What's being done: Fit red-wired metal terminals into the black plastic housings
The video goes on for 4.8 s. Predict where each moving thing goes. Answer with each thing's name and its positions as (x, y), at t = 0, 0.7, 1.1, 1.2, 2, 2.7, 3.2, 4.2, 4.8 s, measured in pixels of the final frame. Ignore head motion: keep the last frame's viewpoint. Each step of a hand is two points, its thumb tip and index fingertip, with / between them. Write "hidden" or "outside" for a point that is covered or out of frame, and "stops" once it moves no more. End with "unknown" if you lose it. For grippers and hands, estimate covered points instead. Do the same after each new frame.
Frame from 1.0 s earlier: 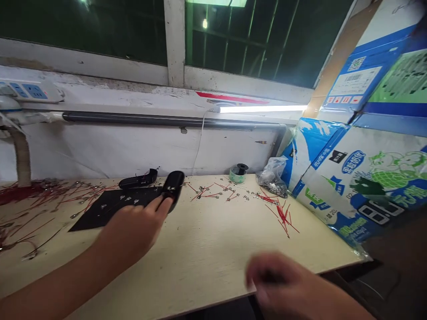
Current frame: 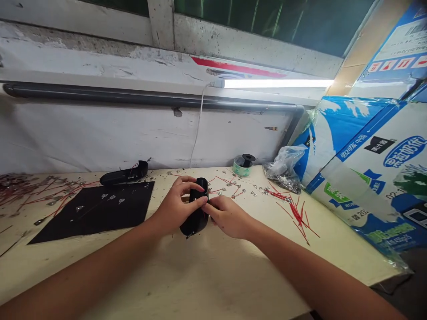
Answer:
black plastic housing: (196, 210) (198, 215) (198, 217) (198, 219) (192, 225) stops
left hand: (207, 197)/(203, 193) (205, 196)/(201, 197) (207, 196)/(203, 195) (207, 197)/(204, 200) (206, 204)/(203, 208) (206, 205)/(203, 211) stops
right hand: (200, 204)/(213, 221) (206, 215)/(216, 225) (207, 217)/(216, 224) (208, 218)/(218, 225) (211, 195)/(210, 193) (205, 195)/(208, 199) (209, 193)/(211, 199) (204, 199)/(209, 211) (205, 195)/(208, 207)

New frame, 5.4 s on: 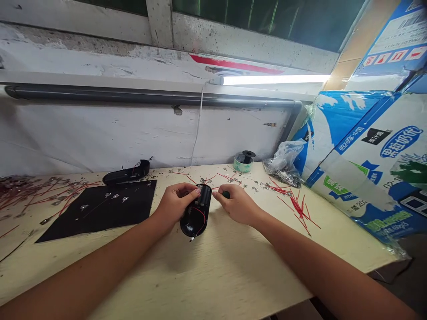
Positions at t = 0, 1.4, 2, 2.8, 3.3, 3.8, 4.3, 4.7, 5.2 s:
black plastic housing: (196, 211) (206, 214) (206, 207) (208, 206) (209, 209) stops
small green-handled tool: (225, 194) (225, 207) (224, 203) (225, 202) hidden hidden hidden (225, 204) hidden
left hand: (203, 189)/(199, 191) (197, 199)/(213, 197) (199, 195)/(206, 195) (202, 198)/(207, 199) (205, 200)/(208, 199) (207, 200)/(207, 203) (205, 200)/(206, 202) (204, 201)/(206, 202) (203, 202)/(208, 207)

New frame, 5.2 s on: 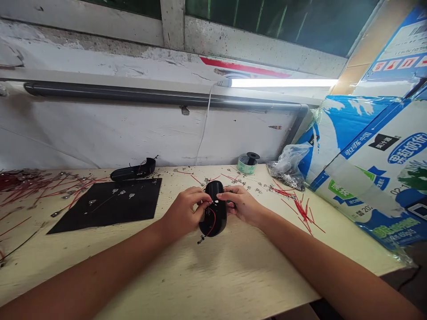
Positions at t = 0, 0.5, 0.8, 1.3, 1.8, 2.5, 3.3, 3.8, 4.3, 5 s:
black plastic housing: (213, 210) (213, 210) (213, 207) (219, 201) (214, 199) (217, 203) (217, 206) (214, 197) (207, 191) (205, 189)
small green-handled tool: hidden hidden hidden (233, 196) (233, 189) (219, 200) (219, 202) (232, 187) (235, 194) hidden
left hand: (209, 201)/(213, 206) (209, 202)/(214, 208) (210, 201)/(214, 204) (213, 192)/(214, 188) (211, 192)/(211, 188) (215, 193)/(213, 191) (217, 197)/(213, 195) (210, 191)/(210, 188) (206, 187)/(202, 184) (207, 188)/(202, 184)
right hand: (217, 197)/(224, 201) (216, 197)/(223, 202) (217, 196)/(222, 200) (223, 190)/(229, 193) (227, 182)/(230, 183) (215, 191)/(215, 193) (212, 197)/(215, 198) (228, 176)/(229, 180) (222, 194)/(221, 198) (213, 203)/(218, 211)

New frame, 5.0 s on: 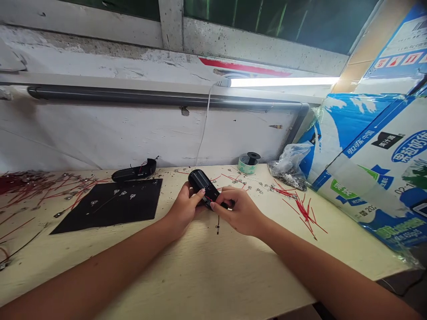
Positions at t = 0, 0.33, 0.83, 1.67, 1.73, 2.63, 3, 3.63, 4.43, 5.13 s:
black plastic housing: (205, 189) (204, 188) (206, 191) (206, 188) (203, 187) (199, 184) (202, 187) (207, 196) stops
small green-handled tool: hidden hidden hidden hidden hidden (220, 214) (230, 205) hidden hidden hidden
left hand: (207, 188)/(202, 184) (208, 187)/(202, 183) (209, 187)/(205, 184) (203, 186)/(202, 183) (200, 185)/(200, 182) (194, 183)/(196, 183) (197, 185)/(200, 183) (206, 191)/(208, 187) (210, 193)/(209, 187) (212, 193)/(210, 188)
right hand: (213, 203)/(217, 212) (210, 209)/(214, 215) (202, 211)/(210, 205) (214, 203)/(216, 202) (213, 204)/(220, 203) (211, 215)/(221, 223) (220, 210)/(227, 214) (214, 195)/(226, 208) stops

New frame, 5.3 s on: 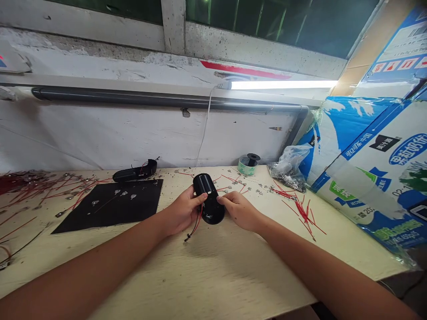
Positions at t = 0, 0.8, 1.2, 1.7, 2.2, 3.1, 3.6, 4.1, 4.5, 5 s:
black plastic housing: (209, 199) (209, 198) (208, 199) (206, 200) (209, 199) (214, 213) (214, 216) stops
red wire with metal terminal: (223, 188) (223, 188) (223, 188) (220, 189) (223, 188) (224, 177) (219, 183) (212, 183) stops
left hand: (212, 194)/(210, 189) (210, 194)/(210, 193) (210, 195)/(208, 193) (209, 193)/(205, 193) (208, 188)/(206, 190) (216, 203)/(218, 194) (218, 197)/(216, 201) (212, 191)/(208, 196) (212, 190)/(209, 192) (212, 192)/(209, 196)
right hand: (217, 198)/(229, 210) (217, 198)/(228, 209) (222, 192)/(228, 207) (226, 192)/(223, 190) (230, 186)/(230, 189) (222, 183)/(225, 190) (215, 190)/(217, 194) (218, 188)/(221, 194) (211, 198)/(213, 204) (226, 189)/(219, 180)

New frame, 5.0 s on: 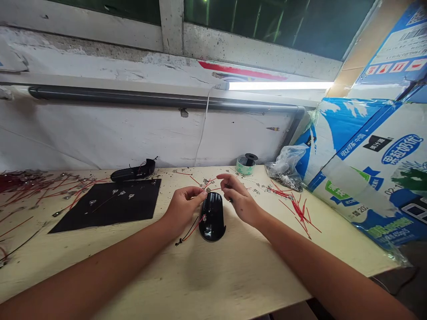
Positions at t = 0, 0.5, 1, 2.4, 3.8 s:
left hand: (210, 191)/(207, 195) (211, 194)/(208, 199) (215, 197)/(210, 203) stops
right hand: (224, 188)/(217, 180) (218, 184)/(218, 185) (216, 188)/(218, 189) (212, 193)/(218, 204) (212, 194)/(218, 207)

